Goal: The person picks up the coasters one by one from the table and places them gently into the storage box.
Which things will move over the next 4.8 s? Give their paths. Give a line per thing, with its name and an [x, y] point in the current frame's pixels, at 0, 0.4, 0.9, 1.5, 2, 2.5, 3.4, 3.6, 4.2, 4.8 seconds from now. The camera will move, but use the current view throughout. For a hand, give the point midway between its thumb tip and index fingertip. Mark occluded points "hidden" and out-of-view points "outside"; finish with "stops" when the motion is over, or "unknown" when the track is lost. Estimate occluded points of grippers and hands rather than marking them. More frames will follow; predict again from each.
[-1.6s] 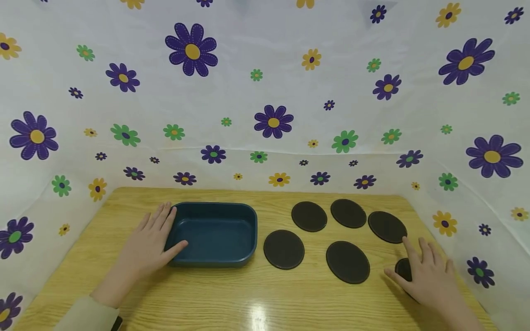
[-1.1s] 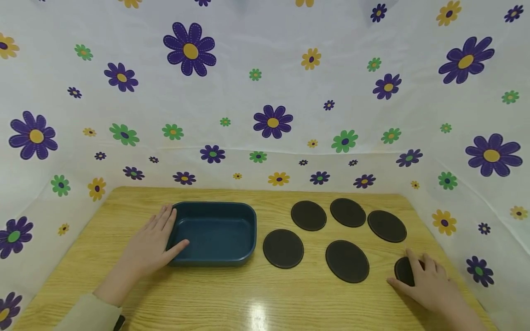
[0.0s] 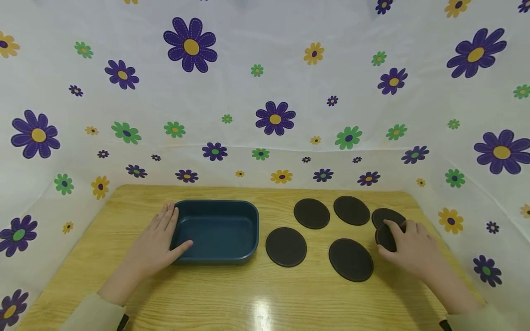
round black coaster: [395, 242] [367, 221] [328, 208] [270, 207] [236, 220] [230, 234] stops
right hand: [378, 232] [351, 216] [312, 201] [259, 206] [225, 219] [217, 232] [234, 217] [249, 210] [301, 197] [344, 203]

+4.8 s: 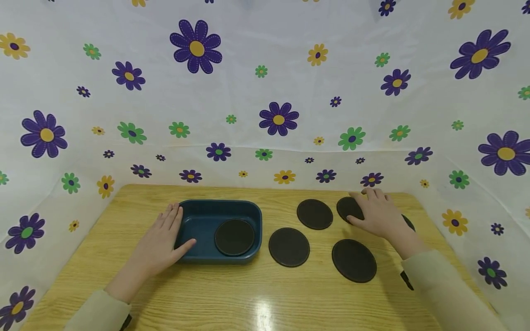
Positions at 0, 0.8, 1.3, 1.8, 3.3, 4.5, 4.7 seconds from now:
round black coaster: [395, 225] [395, 225] [394, 224] [394, 224] [366, 210] [291, 200] [279, 203]
right hand: [347, 204] [374, 213] [377, 216] [377, 216] [351, 203] [279, 199] [269, 202]

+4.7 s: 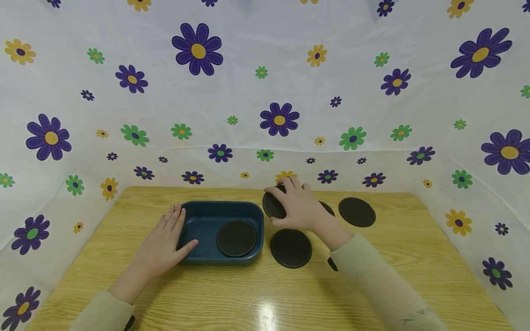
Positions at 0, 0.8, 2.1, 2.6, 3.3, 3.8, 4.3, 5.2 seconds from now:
round black coaster: [281, 203] [245, 223] [235, 234] stops
right hand: [270, 203] [233, 224] [226, 228] [238, 215] [279, 201] [305, 199] [328, 199] [346, 204]

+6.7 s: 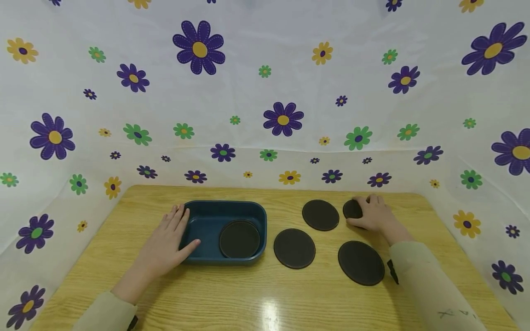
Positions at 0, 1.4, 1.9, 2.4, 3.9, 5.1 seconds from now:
round black coaster: [360, 211] [333, 204] [311, 205] [286, 211] [238, 232] [239, 238]
right hand: [349, 208] [321, 200] [301, 202] [278, 210] [227, 231] [236, 227]

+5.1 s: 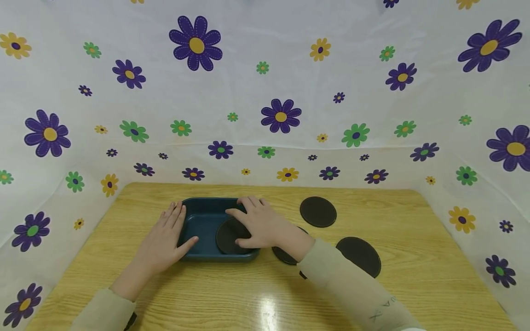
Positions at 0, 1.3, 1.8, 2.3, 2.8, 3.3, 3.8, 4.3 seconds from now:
round black coaster: [318, 211] [318, 211] [318, 211] [318, 211] [317, 210] [315, 208] [300, 202] [285, 201]
right hand: [234, 224] [290, 201] [299, 203] [302, 207] [303, 207] [300, 207] [287, 201] [272, 202]

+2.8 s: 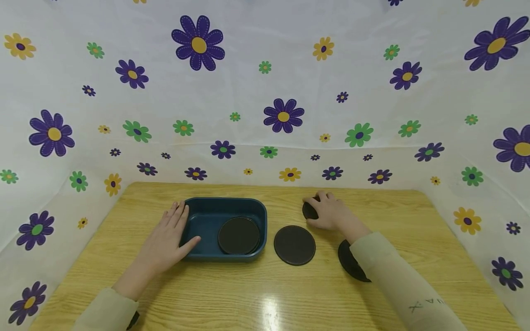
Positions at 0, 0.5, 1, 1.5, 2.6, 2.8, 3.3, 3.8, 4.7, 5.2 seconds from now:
round black coaster: [320, 211] [317, 208] [302, 202] [287, 201] [252, 212] [246, 217] [239, 227] [240, 230] stops
right hand: [305, 208] [303, 207] [289, 201] [274, 202] [240, 215] [234, 218] [227, 228] [227, 230] [242, 225] [261, 225]

